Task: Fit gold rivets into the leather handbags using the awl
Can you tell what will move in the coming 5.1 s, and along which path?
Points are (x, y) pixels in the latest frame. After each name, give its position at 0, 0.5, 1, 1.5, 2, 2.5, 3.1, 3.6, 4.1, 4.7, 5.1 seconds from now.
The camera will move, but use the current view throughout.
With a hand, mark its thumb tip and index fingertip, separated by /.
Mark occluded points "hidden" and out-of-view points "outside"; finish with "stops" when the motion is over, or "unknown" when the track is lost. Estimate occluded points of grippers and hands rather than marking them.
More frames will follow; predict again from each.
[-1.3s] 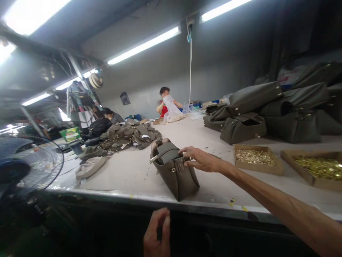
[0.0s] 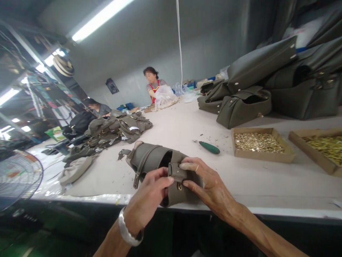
olive leather handbag: (159, 171) (161, 174) (168, 182) (171, 185) (188, 189) (187, 183) (190, 178) (188, 182) (192, 197) (189, 206) (191, 208)
green-handled awl: (208, 147) (208, 147) (208, 147) (208, 147) (208, 147) (208, 147) (208, 147) (208, 143) (188, 166) (184, 172) (185, 172)
left hand: (174, 175)/(178, 171) (188, 174)/(192, 170) (169, 158)/(175, 145) (163, 137)/(166, 139) (162, 148)/(165, 148) (162, 148)/(167, 153) (165, 145)/(169, 143) (165, 150)/(169, 145) (159, 154)/(163, 149) (161, 156)/(163, 151) (162, 157)/(163, 151)
right hand: (185, 180)/(182, 168) (191, 184)/(193, 173) (198, 153)/(198, 142) (172, 134)/(163, 124) (166, 147)/(163, 148) (166, 146)/(166, 149) (200, 151)/(197, 147) (209, 145)/(208, 143) (187, 164)/(180, 157) (188, 174)/(179, 170) (184, 170)/(175, 161)

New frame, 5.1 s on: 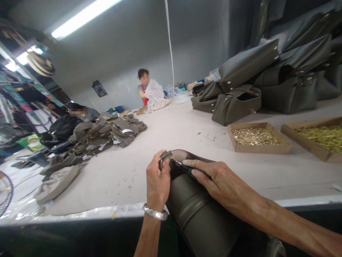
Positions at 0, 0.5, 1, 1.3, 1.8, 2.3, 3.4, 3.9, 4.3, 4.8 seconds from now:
olive leather handbag: (203, 211) (197, 211) (197, 207) (199, 207) (197, 208) (203, 221) (203, 218) (167, 197) (173, 201) (168, 217)
green-handled awl: (192, 171) (196, 171) (198, 169) (197, 169) (190, 172) (201, 185) (222, 193) (224, 151) (259, 158) (259, 158)
left hand: (165, 158)/(165, 150) (170, 155)/(170, 152) (171, 155)/(172, 152) (170, 155)/(173, 151) (168, 154)/(172, 151) (170, 158)/(172, 153) (169, 160)/(171, 155) (168, 142)/(171, 142) (179, 154)/(176, 166) (164, 168)/(160, 183)
right hand: (193, 169)/(181, 160) (187, 173)/(181, 161) (190, 162)/(184, 160) (193, 173)/(182, 162) (190, 175)/(180, 163) (189, 178)/(183, 167) (197, 176)/(184, 167) (216, 154)/(212, 149) (185, 166)/(177, 148) (175, 192)/(173, 167)

